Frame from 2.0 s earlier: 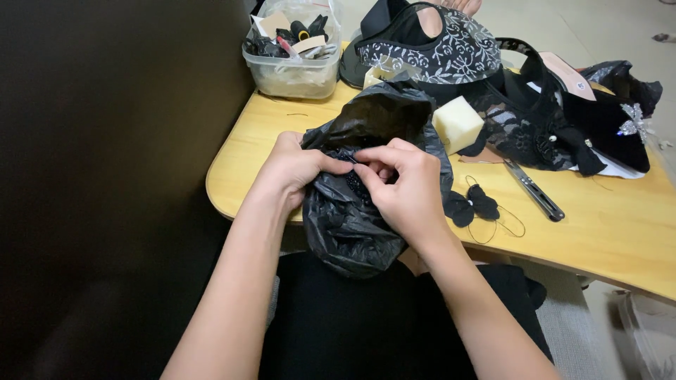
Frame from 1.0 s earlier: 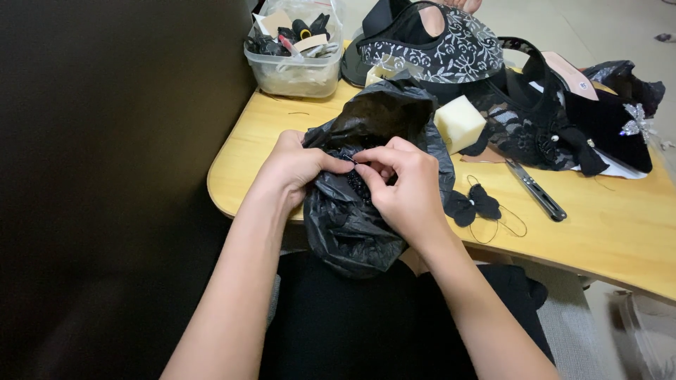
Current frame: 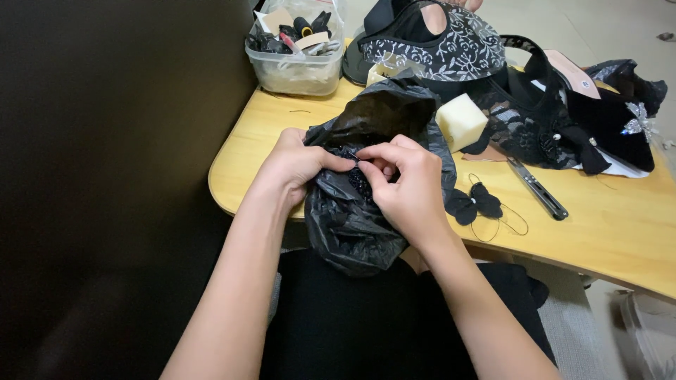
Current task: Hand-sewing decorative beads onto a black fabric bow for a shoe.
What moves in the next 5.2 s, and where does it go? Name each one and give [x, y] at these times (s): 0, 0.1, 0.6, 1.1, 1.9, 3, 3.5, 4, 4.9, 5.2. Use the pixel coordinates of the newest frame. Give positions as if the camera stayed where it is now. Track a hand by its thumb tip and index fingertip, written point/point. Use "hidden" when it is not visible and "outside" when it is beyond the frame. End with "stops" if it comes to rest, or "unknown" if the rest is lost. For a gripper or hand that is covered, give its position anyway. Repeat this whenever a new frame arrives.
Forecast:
right hand: [364, 165]/[357, 156] [361, 166]/[353, 151] [367, 161]/[360, 153] [367, 169]/[360, 163] [360, 168]/[350, 152] [353, 165]/[368, 149] [369, 154]/[368, 153] [361, 164]/[358, 160] [360, 163]/[348, 151] [366, 159]/[360, 153]

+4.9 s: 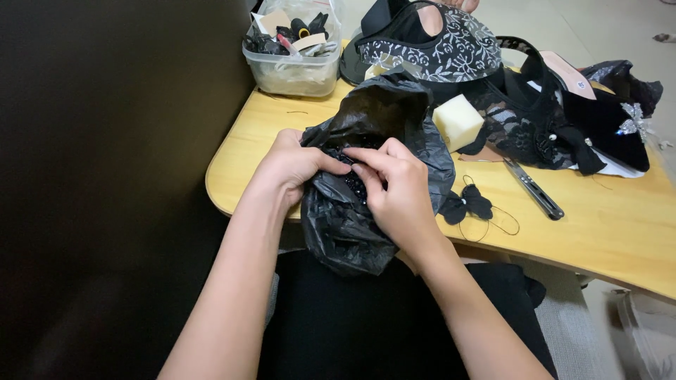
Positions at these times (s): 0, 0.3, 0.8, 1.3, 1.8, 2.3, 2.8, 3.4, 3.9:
black plastic bag of beads: [355, 177] [358, 174] [348, 146] [342, 141] stops
black fabric bow: [466, 204] [466, 204] [466, 204] [466, 204] [466, 204] [436, 205] [380, 236] [402, 225] [439, 239]
sewing needle with black thread: [351, 161] [355, 155] [454, 128] [474, 140] [460, 157] [602, 145] [515, 125] [456, 184] [484, 167]
left hand: [349, 169]/[334, 151] [348, 169]/[333, 151] [311, 121]/[304, 88] [473, 143]/[478, 136] [474, 173]/[478, 178] [330, 107]/[351, 112] [423, 158]/[429, 170] [442, 191]/[444, 216] [449, 190]/[454, 202]
right hand: [357, 165]/[345, 153] [363, 160]/[357, 155] [460, 133]/[447, 132] [480, 148]/[468, 161] [485, 155]/[471, 150] [610, 153]/[606, 158] [529, 141]/[514, 127] [464, 193]/[461, 200] [487, 176]/[483, 175]

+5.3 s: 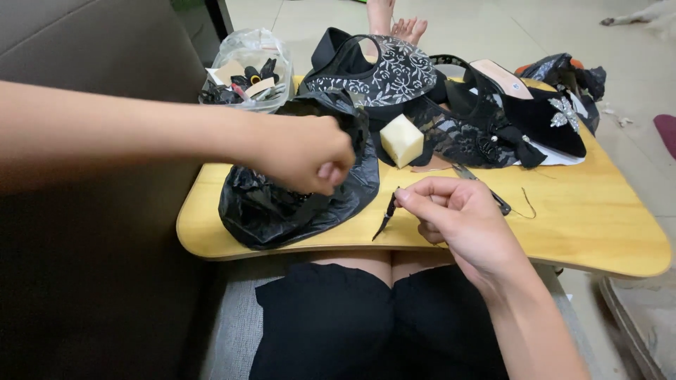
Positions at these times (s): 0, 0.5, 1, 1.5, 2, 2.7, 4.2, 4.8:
black fabric bow: [387, 215] [393, 210] [377, 212] [378, 222] [377, 224] [365, 218] [385, 239] [389, 223]
left hand: [320, 182]/[321, 186] [363, 232]/[339, 217] [385, 237]/[354, 219] [319, 215]/[313, 203] [366, 239]/[336, 225] [356, 239]/[343, 224] [390, 221]/[387, 225] [387, 206]/[391, 206]
right hand: [402, 198]/[396, 207] [410, 198]/[403, 200] [387, 211]/[380, 217] [392, 209]/[386, 213] [380, 214]/[372, 218] [382, 213]/[375, 219] [404, 210]/[396, 209] [412, 207]/[408, 200]

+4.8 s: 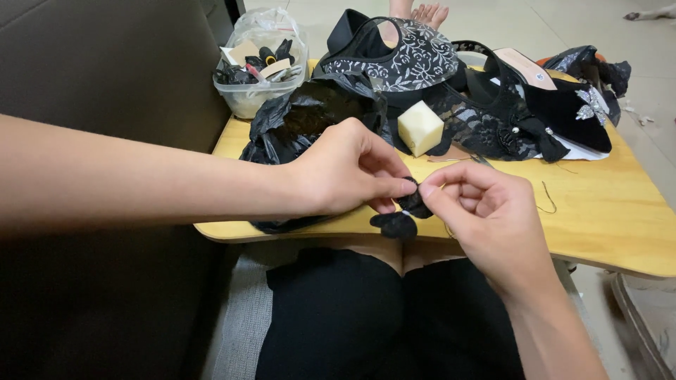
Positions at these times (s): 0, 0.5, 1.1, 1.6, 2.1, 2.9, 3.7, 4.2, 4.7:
black fabric bow: [405, 212] [412, 204] [418, 205] stops
left hand: [402, 194]/[406, 195] [413, 188]/[415, 184] [419, 185]/[416, 189] [415, 175]/[418, 185] [415, 184]/[418, 190] [425, 189]/[418, 194] [413, 189]/[419, 188] [423, 191]/[415, 192] [414, 182]/[417, 180]
right hand: [428, 197]/[424, 189] [434, 186]/[431, 173] [433, 189]/[433, 175] [439, 185]/[439, 173] [437, 187]/[437, 175] [440, 191]/[440, 178] [440, 187]/[441, 179] [440, 189]/[441, 178] [451, 184]/[440, 175]

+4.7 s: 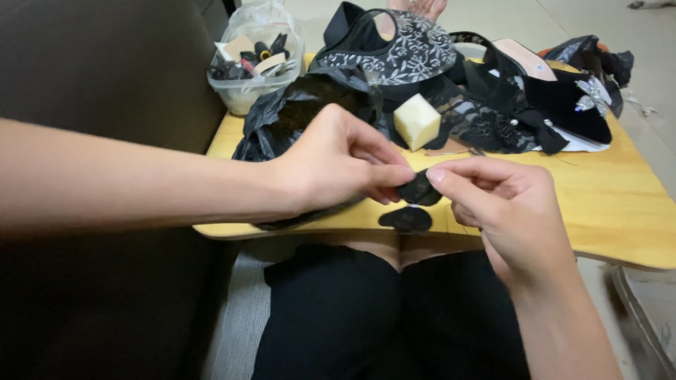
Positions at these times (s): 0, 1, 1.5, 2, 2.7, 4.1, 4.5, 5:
black fabric bow: [413, 204] [304, 118] [241, 120] [232, 120] [400, 142] [421, 148] stops
sewing needle with black thread: hidden [534, 148] [570, 121] [618, 122] [405, 137] [412, 154] stops
left hand: [406, 179]/[409, 177] [283, 101]/[284, 92] [205, 122]/[209, 120] [197, 127]/[205, 125] [375, 146]/[370, 129] [396, 156]/[397, 139] stops
right hand: [443, 181]/[433, 172] [550, 154]/[533, 162] [588, 121]/[581, 124] [649, 109]/[629, 125] [417, 155]/[405, 156] [425, 165]/[419, 170] stops

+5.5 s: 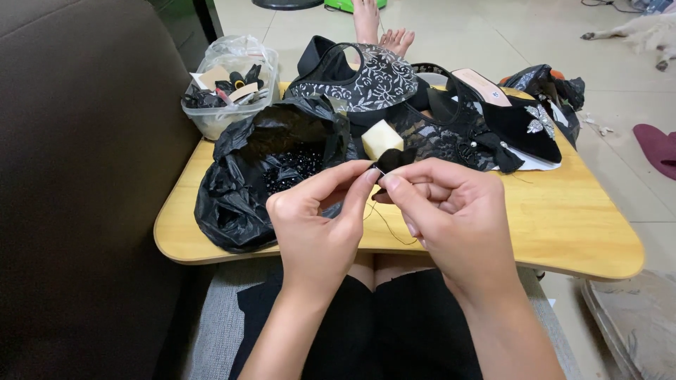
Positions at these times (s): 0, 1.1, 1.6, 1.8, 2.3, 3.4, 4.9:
black fabric bow: [392, 164] [385, 165] [392, 201] [398, 215] [239, 194] [332, 226] [360, 214]
sewing needle with black thread: [380, 171] [376, 173] [397, 161] [387, 176] [510, 152] [363, 188] [391, 175]
left hand: [368, 178]/[366, 163] [363, 178]/[364, 164] [368, 206]/[376, 190] [372, 216]/[381, 202] [209, 176]/[219, 170] [324, 200]/[330, 205] [368, 183]/[385, 186]
right hand: [393, 186]/[385, 188] [380, 197]/[375, 173] [405, 169]/[394, 166] [392, 192]/[384, 178] [529, 149]/[520, 160] [370, 194]/[362, 191] [399, 185]/[397, 178]

